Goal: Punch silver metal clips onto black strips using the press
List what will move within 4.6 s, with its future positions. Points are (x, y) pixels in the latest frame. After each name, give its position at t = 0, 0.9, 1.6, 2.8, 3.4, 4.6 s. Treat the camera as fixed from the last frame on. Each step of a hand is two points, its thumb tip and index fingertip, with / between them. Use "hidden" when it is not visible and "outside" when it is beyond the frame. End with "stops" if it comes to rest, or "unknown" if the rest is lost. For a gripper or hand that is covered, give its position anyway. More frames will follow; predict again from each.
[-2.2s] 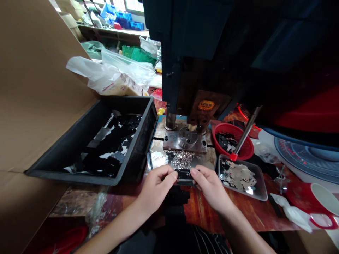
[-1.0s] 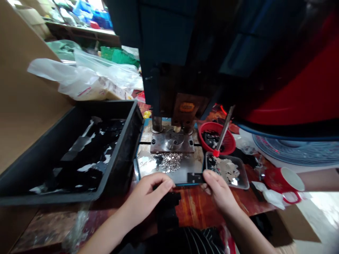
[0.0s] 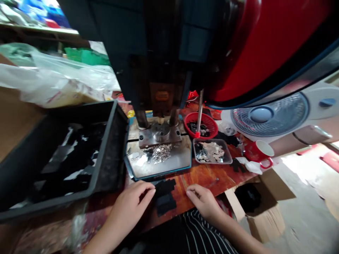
black strip: hidden (161, 198) (161, 193) (169, 167) (165, 167) (154, 133)
left hand: (154, 191)/(155, 192) (152, 204)/(151, 207) (150, 199)/(149, 204) (164, 173)/(165, 167) (160, 171)/(162, 166) (152, 135)/(153, 136)
right hand: (189, 190)/(187, 194) (170, 195)/(167, 195) (179, 187)/(180, 189) (181, 168)/(181, 177) (174, 168)/(168, 169) (162, 135)/(158, 134)

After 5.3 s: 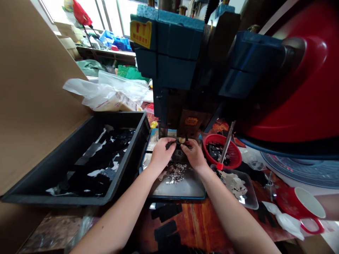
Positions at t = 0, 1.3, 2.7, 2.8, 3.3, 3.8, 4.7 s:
left hand: (173, 143)/(174, 141) (162, 164)/(163, 162) (163, 167)/(163, 163) (164, 168)/(163, 163) (164, 169)/(163, 166) (166, 164)/(166, 161) (162, 166)/(164, 163)
right hand: (182, 145)/(181, 143) (193, 180)/(189, 173) (199, 185)/(195, 187) (199, 188)/(195, 190) (195, 199)/(189, 197) (191, 166)/(188, 166) (178, 153)/(177, 146)

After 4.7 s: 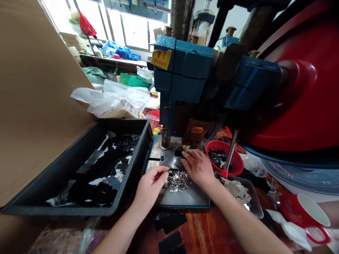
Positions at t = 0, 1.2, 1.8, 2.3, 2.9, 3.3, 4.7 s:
left hand: (168, 173)/(169, 170) (174, 161)/(174, 157) (179, 151)/(179, 149) (177, 151)/(178, 148) (175, 160)/(177, 157) (172, 161)/(174, 159) (171, 227)/(171, 228)
right hand: (183, 160)/(181, 153) (182, 163)/(181, 154) (187, 162)/(184, 153) (184, 161)/(183, 153) (226, 172)/(212, 170) (227, 172)/(211, 170) (192, 181)/(190, 183)

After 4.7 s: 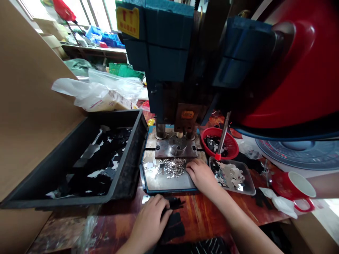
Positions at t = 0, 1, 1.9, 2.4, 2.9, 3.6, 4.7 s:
black strip: (173, 204) (171, 171) (165, 172) (170, 174) (180, 183) (180, 182) (176, 139)
left hand: (168, 210)/(168, 211) (163, 168)/(161, 165) (157, 172)/(160, 164) (161, 175)/(163, 165) (166, 155)/(168, 153) (163, 177)/(167, 172) (172, 139)/(174, 137)
right hand: (187, 168)/(186, 170) (181, 169)/(176, 165) (202, 171)/(200, 173) (193, 170)/(189, 161) (186, 158)/(181, 157) (188, 187)/(183, 181) (181, 140)/(179, 138)

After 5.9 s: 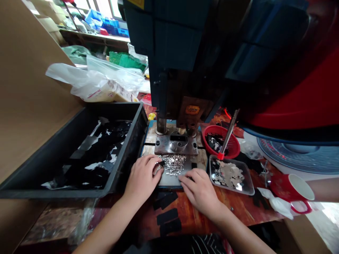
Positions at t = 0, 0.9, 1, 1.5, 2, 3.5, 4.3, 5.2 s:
black strip: (178, 138) (178, 138) (178, 138) (178, 138) (178, 138) (178, 138) (178, 138) (187, 137)
left hand: (160, 168)/(161, 163) (169, 163)/(169, 160) (168, 162)/(169, 158) (167, 163)/(168, 159) (166, 161)/(167, 156) (172, 136)/(173, 135) (161, 154)/(162, 148) (155, 164)/(156, 160)
right hand: (184, 182)/(179, 177) (193, 177)/(193, 174) (191, 170)/(191, 165) (188, 169)/(187, 164) (193, 180)/(189, 179) (181, 145)/(178, 138) (223, 156)/(210, 155) (192, 135)/(192, 137)

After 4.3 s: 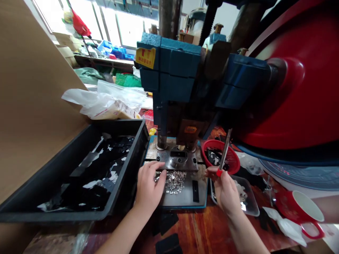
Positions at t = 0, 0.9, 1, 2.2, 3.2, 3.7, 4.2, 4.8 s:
black strip: (178, 154) (188, 154) (199, 157) hidden hidden hidden hidden hidden
black strip: (195, 190) (195, 190) (195, 190) (170, 179) (165, 181) (164, 185) (178, 156) (180, 152)
left hand: (163, 171)/(164, 165) (156, 181)/(158, 177) (159, 183)/(159, 178) (165, 181)/(166, 177) (159, 180)/(161, 171) (161, 185)/(162, 171) (175, 159)/(176, 157) (175, 152)/(179, 148)
right hand: (224, 173)/(210, 171) (192, 151)/(192, 153) (199, 151)/(198, 153) (187, 176)/(184, 177) (183, 161)/(179, 161) (178, 185)/(172, 184) (185, 159)/(183, 157) (184, 152)/(182, 150)

